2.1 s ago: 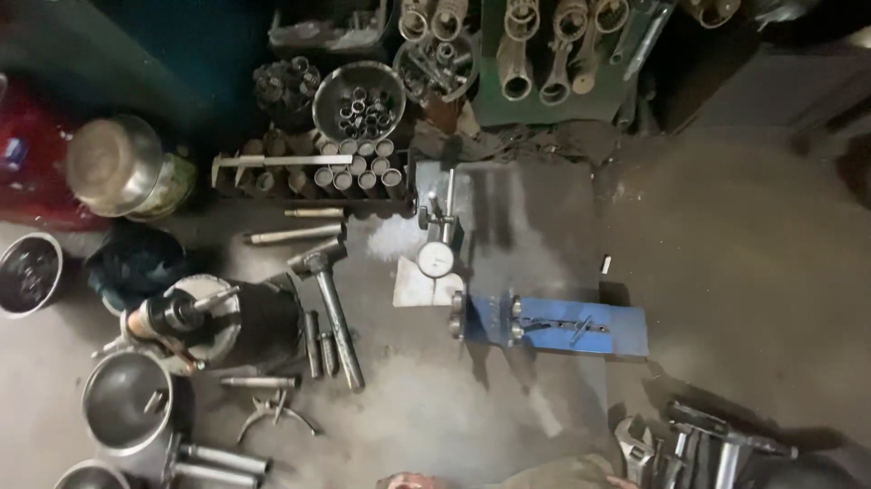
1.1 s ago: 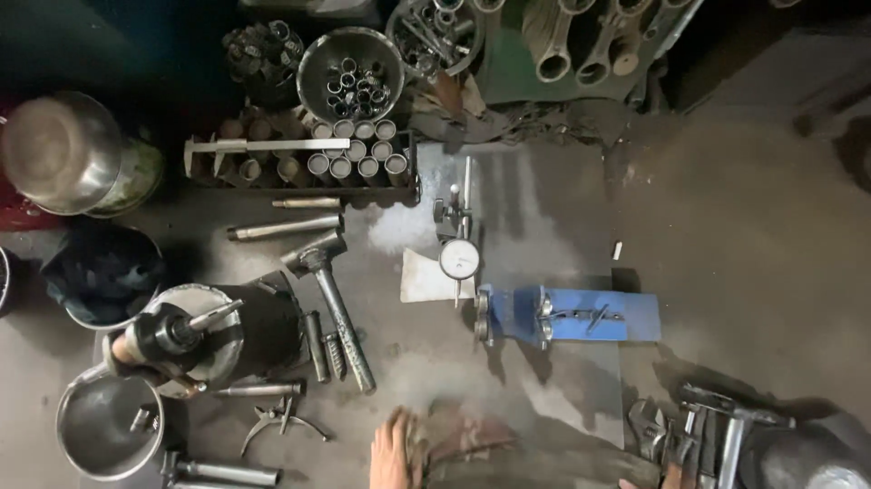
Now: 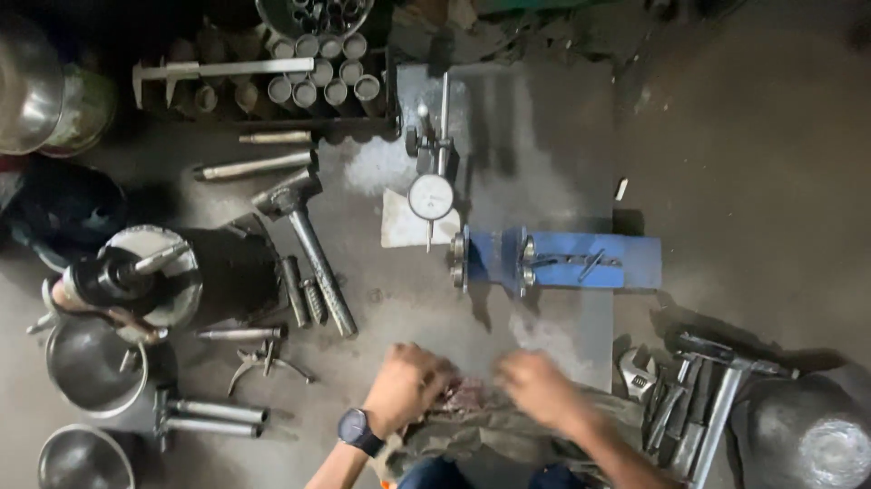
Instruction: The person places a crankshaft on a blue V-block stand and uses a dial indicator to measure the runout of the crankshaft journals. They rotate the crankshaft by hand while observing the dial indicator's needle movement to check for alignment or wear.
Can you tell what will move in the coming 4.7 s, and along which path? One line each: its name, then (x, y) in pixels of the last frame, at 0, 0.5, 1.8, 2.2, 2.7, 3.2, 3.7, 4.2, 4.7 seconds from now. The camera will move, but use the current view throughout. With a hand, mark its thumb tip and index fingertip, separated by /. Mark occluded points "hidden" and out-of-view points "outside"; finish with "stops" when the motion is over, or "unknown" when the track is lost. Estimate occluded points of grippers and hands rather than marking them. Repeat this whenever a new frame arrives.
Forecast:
steel crankshaft with copper connecting rod: (116, 278) (116, 278) (83, 296) (110, 311) (463, 314) (502, 299) (508, 294) (506, 288) (502, 292)
blue V-block stand: (555, 261) (543, 262) (561, 272) (561, 272) (561, 272) (561, 272) (561, 272) (561, 272) (568, 277)
left hand: (443, 378)/(443, 369) (482, 288)/(459, 214) (94, 358)/(38, 352) (48, 332)/(49, 314) (442, 351)/(453, 328) (513, 325)/(519, 306) (526, 321)/(530, 302) (464, 386)/(467, 364) (435, 289)/(447, 264)
right hand: (506, 380)/(499, 371) (602, 295)/(595, 228) (571, 282)/(550, 262) (508, 262)/(508, 249) (578, 324)/(565, 303) (578, 299)/(578, 301) (581, 294)/(580, 293) (582, 323)/(580, 276) (528, 286)/(535, 278)

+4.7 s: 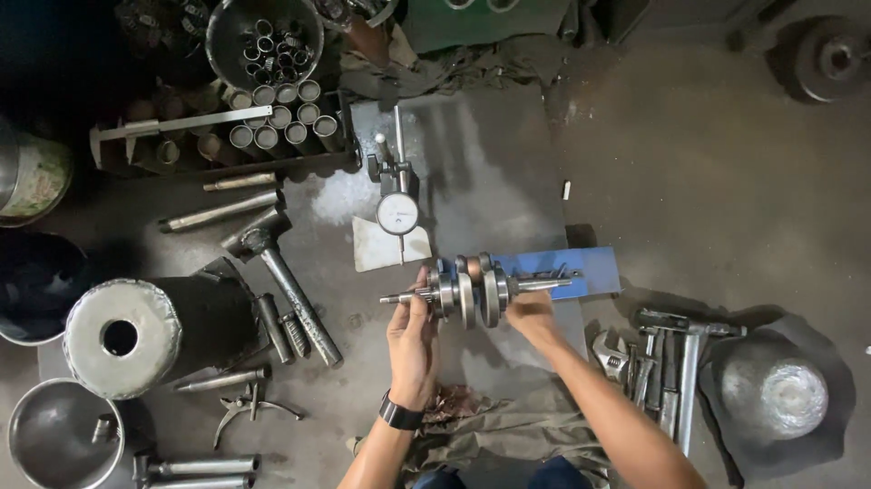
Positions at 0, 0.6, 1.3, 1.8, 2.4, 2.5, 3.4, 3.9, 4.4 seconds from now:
right hand: (501, 288)/(506, 280) (484, 298)/(479, 258) (535, 273)/(548, 254) (573, 271)/(579, 260) (495, 301)/(496, 266) (490, 302)/(490, 262) stops

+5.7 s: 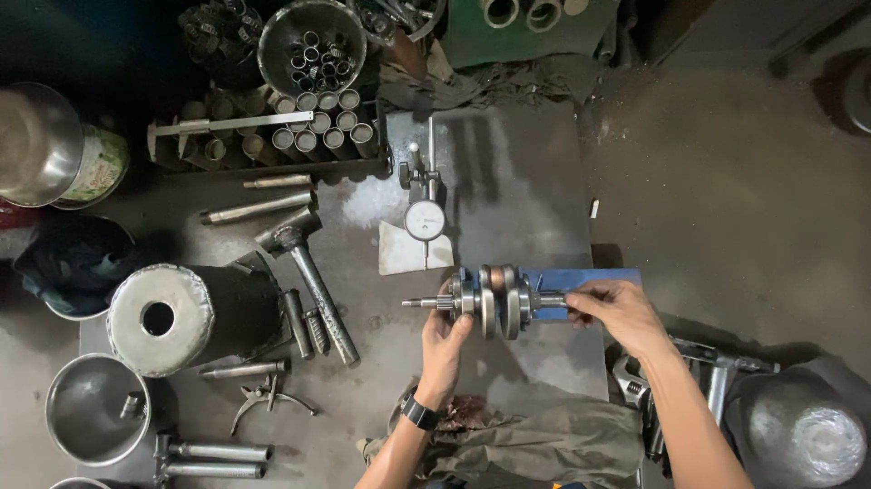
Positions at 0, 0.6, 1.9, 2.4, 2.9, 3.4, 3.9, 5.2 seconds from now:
left hand: (469, 317)/(454, 281) (468, 317)/(452, 281) (470, 321)/(459, 289) (472, 331)/(456, 296) (470, 331)/(455, 300) (469, 330)/(455, 301) (434, 323)/(452, 303) (458, 307)/(455, 279)
right hand: (571, 298)/(570, 304) (583, 287)/(576, 307) (567, 314)/(566, 282) (571, 308)/(571, 298) (581, 289)/(577, 299) (576, 295)/(570, 290) (572, 310)/(573, 293) (509, 310)/(507, 278)

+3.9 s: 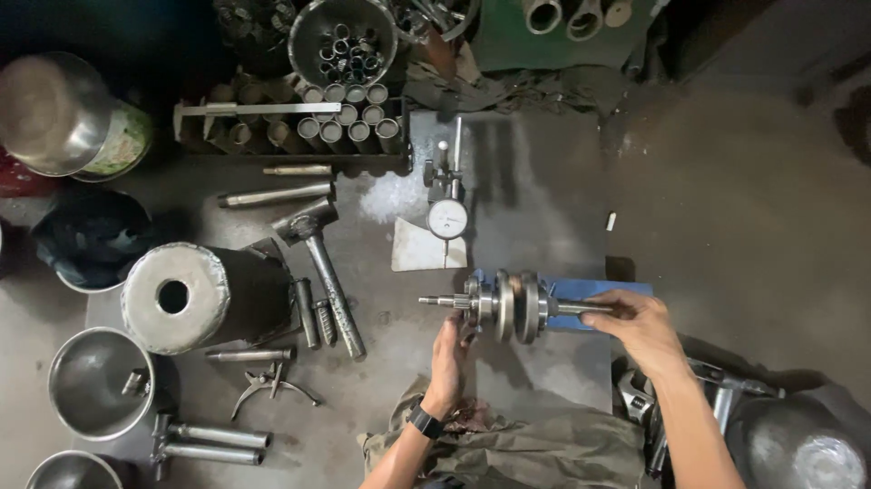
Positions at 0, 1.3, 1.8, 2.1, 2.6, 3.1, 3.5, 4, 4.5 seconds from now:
blue V-block stand: (569, 300) (591, 302) (593, 301) (593, 301) (600, 300) (600, 300) (595, 299) (574, 299) (574, 299)
left hand: (447, 325)/(465, 306) (476, 310)/(473, 283) (469, 309)/(471, 284) stops
right hand: (588, 322)/(590, 306) (522, 318)/(522, 286) (523, 322)/(523, 284) (526, 325)/(521, 291) (553, 311)/(542, 274) (580, 307)/(574, 291) (548, 310)/(556, 299) (608, 324)/(616, 298) (616, 322)/(604, 299)

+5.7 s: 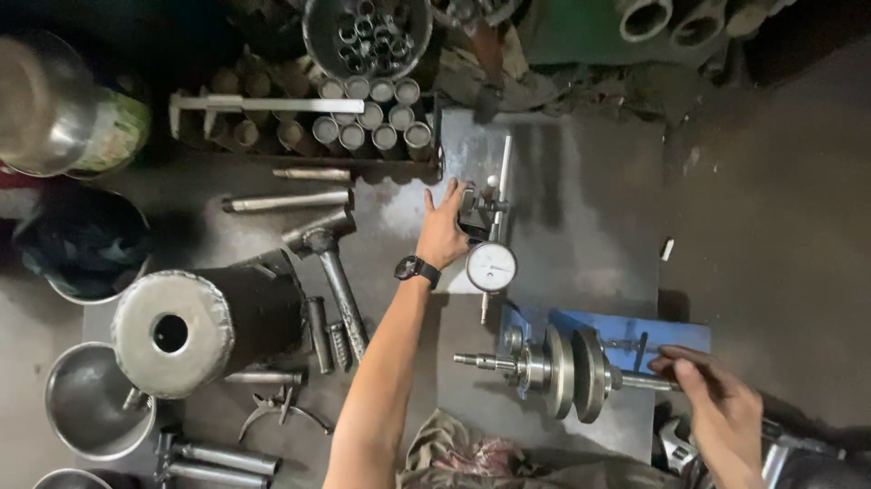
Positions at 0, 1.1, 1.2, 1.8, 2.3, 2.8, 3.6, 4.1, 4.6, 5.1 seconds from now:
dial indicator on magnetic base: (490, 247) (489, 267) (489, 265) (482, 269) (482, 267) (484, 263) (485, 264) stops
left hand: (475, 232)/(465, 183) (470, 252)/(460, 194) (465, 260)/(453, 210) (448, 256)/(464, 253) (492, 233)/(494, 258) (494, 231)/(495, 258) (453, 247)/(476, 244) (464, 245)/(451, 197) (471, 252)/(459, 200) (476, 252)/(461, 199)
right hand: (686, 363)/(672, 353) (684, 355)/(665, 347) (692, 356)/(668, 348) (680, 362)/(658, 352) (649, 376)/(647, 369) (651, 371)/(649, 362) (668, 364)/(652, 380) (671, 362)/(653, 381) (683, 356)/(659, 363) (680, 357)/(657, 363)

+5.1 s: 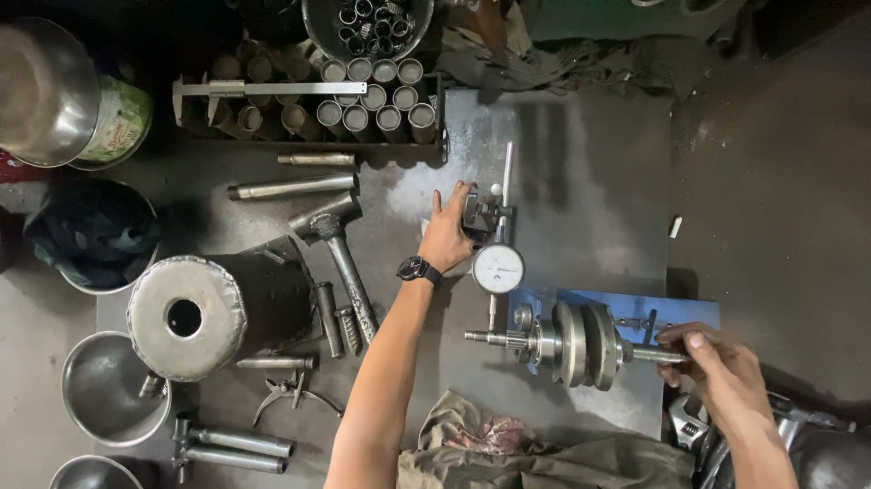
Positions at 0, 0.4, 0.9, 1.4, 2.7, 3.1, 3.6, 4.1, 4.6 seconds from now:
left hand: (484, 235)/(468, 182) (452, 263)/(453, 247) (471, 246)/(464, 231) (482, 246)/(472, 238) (511, 221)/(512, 234) (461, 236)/(499, 238) (465, 292)/(460, 261) (471, 299)/(464, 257) (458, 231)/(475, 235)
right hand: (691, 333)/(667, 340) (696, 334)/(667, 338) (697, 338)/(671, 342) (692, 336)/(665, 341) (682, 330)/(664, 339) (667, 338)/(657, 342) (657, 366)/(659, 342) (685, 331)/(660, 334) (665, 359)/(663, 345)

